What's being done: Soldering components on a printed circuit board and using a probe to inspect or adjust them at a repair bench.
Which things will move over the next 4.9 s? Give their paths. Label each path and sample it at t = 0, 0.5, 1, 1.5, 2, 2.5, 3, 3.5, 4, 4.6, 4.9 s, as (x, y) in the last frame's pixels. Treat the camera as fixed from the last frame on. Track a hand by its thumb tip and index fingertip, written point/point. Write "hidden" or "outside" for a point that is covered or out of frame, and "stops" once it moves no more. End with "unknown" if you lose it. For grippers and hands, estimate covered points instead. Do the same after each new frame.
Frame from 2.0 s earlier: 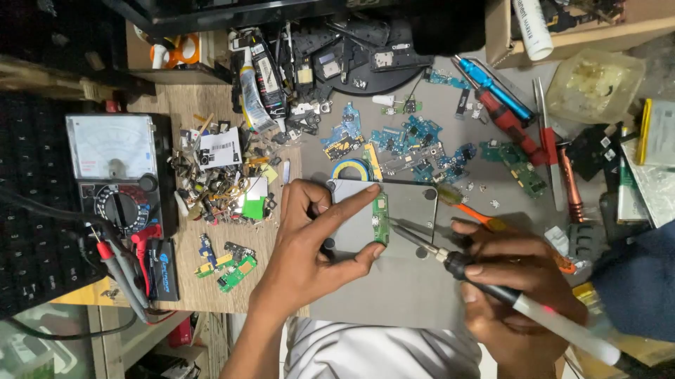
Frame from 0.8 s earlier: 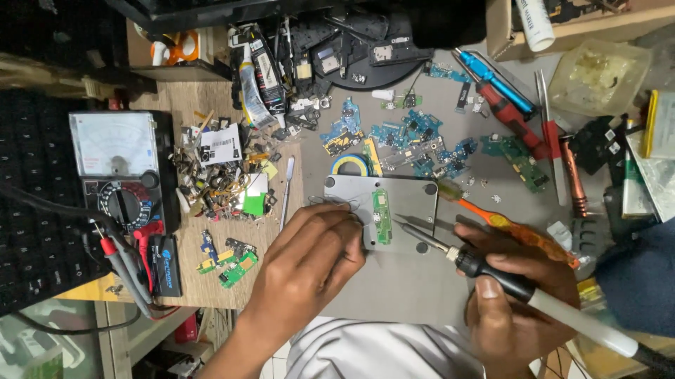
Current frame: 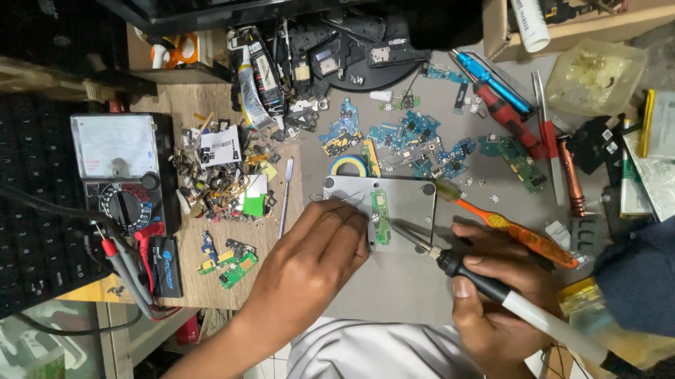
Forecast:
black and white soldering iron: (506, 298) (505, 297) (541, 294) (549, 294) (552, 294) (552, 292) outside outside outside outside outside
small narrow green circuit board: (380, 217) (380, 217) (380, 217) (387, 211) (389, 206) (384, 216) stops
thin solder wire: (337, 198) (337, 198) (332, 211) (322, 198) (320, 203) (312, 205) (308, 191) stops
left hand: (359, 226)/(359, 230) (364, 231)/(360, 227) (370, 251)/(365, 247) (375, 240)/(365, 244) (378, 241)/(370, 251) (366, 263)/(355, 263) (332, 233)/(328, 224) (326, 239)/(327, 225) stops
right hand: (460, 275)/(471, 259) (461, 275)/(470, 259) (510, 267)/(495, 265) (511, 271)/(519, 251) (515, 271)/(525, 256) (514, 271)/(526, 257) outside outside (664, 107)/outside outside outside

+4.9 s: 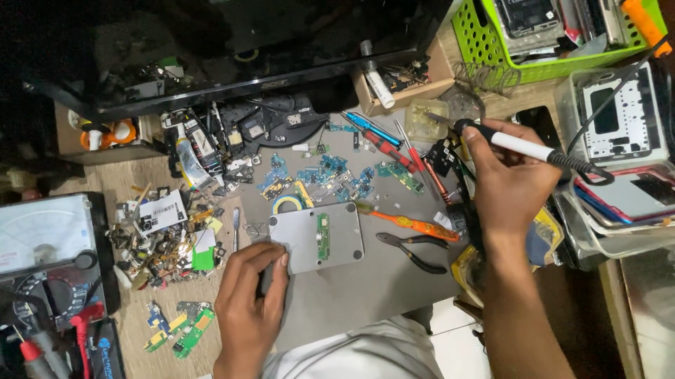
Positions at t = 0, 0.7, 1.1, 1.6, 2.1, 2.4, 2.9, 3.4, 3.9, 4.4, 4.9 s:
black and white soldering iron: (494, 137) (646, 133) (577, 111) (582, 108) (579, 111) (563, 110) stops
red-handled metal tweezers: (417, 160) (417, 160) (417, 160) (417, 160) (417, 160) (417, 160) (417, 160) (412, 156) (464, 177) (404, 267) (384, 258)
left hand: (281, 261)/(280, 250) (274, 264)/(275, 249) (288, 278)/(288, 238) (326, 261)/(311, 215) (324, 265)/(316, 217) (324, 264)/(315, 222) (326, 264)/(319, 220) (327, 264)/(312, 222) stops
right hand: (470, 129)/(485, 123) (621, 115)/(636, 115) (556, 96)/(569, 96) (561, 92)/(577, 98) (561, 95)/(575, 95) (540, 101)/(562, 91) (434, 174)/(434, 167) (413, 157)/(418, 156) (470, 164)/(482, 168) (383, 256)/(384, 242) (363, 243)/(368, 232)

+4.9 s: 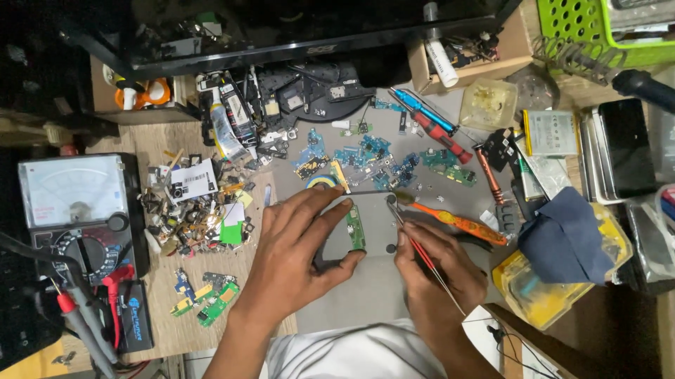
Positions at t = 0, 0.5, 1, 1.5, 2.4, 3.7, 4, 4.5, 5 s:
red-handled metal tweezers: (424, 256) (422, 252) (422, 252) (425, 252) (426, 255) (431, 257) (438, 254) (435, 262) (430, 258)

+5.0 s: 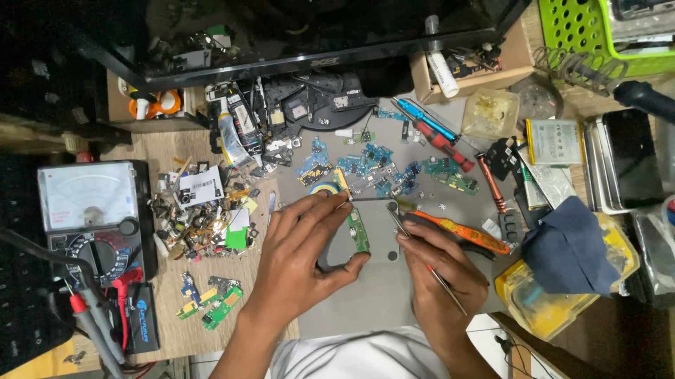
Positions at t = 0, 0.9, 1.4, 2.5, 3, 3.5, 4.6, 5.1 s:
small narrow green circuit board: (358, 230) (359, 229) (360, 235) (360, 241) (362, 242) (365, 243) (368, 249) (366, 250)
red-handled metal tweezers: (429, 266) (438, 269) (425, 270) (428, 270) (430, 271) (431, 274) (433, 286) (430, 291)
left hand: (366, 250)/(349, 210) (367, 249)/(349, 210) (372, 254)/(348, 220) (376, 258)/(346, 223) (379, 260)/(349, 232) (384, 265)/(346, 230) (389, 268)/(350, 239) (388, 268)/(348, 238)
right hand: (402, 246)/(401, 239) (406, 248)/(408, 246) (386, 261)/(399, 254) (405, 261)/(395, 251) (398, 257)/(413, 250) (402, 258)/(410, 255) (406, 271)/(404, 262) (396, 277)/(409, 271)

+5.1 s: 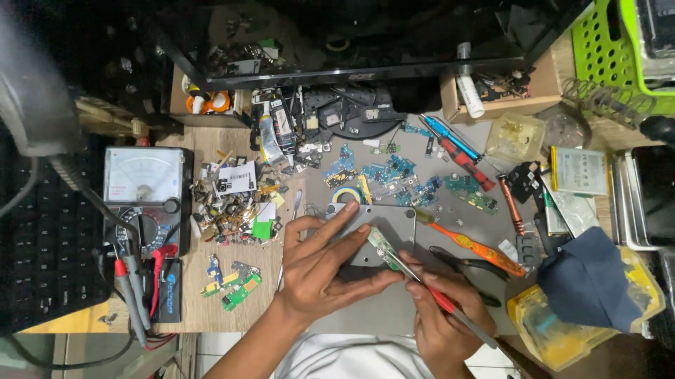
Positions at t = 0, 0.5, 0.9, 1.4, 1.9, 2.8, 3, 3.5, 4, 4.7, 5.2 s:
red-handled metal tweezers: (441, 299) (445, 300) (445, 301) (443, 298) (454, 293) (468, 298) (466, 306) (478, 299) (449, 291) (441, 284) (442, 285)
left hand: (402, 269)/(367, 235) (402, 271)/(369, 234) (402, 271)/(367, 237) (401, 271)/(362, 231) (393, 277)/(371, 224) (392, 284)/(359, 237) (389, 286)/(362, 235) (382, 277)/(352, 237) (364, 263)/(352, 253) (371, 267)/(359, 244) (370, 267)/(359, 243)
right hand: (409, 281)/(421, 277) (415, 277)/(429, 276) (415, 279)/(426, 276) (417, 284)/(433, 280) (439, 284)/(447, 274) (448, 297)/(450, 276) (437, 278)/(450, 282) (454, 282)/(464, 281) (427, 283)/(433, 278) (420, 279)/(426, 274) (420, 279)/(427, 274)

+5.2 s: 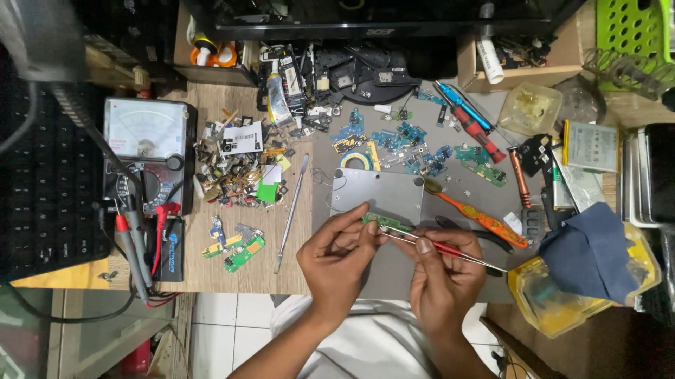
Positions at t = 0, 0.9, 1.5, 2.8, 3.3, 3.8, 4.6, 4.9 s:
red-handled metal tweezers: (446, 249) (443, 260) (444, 261) (440, 263) (440, 269) (452, 268) (449, 261) (447, 266)
right hand: (424, 244)/(431, 239) (418, 249)/(430, 246) (419, 250)/(430, 248) (416, 253)/(429, 250) (413, 257)/(424, 253) (428, 259)/(442, 253) (424, 253)/(433, 246) (421, 253)/(423, 246)

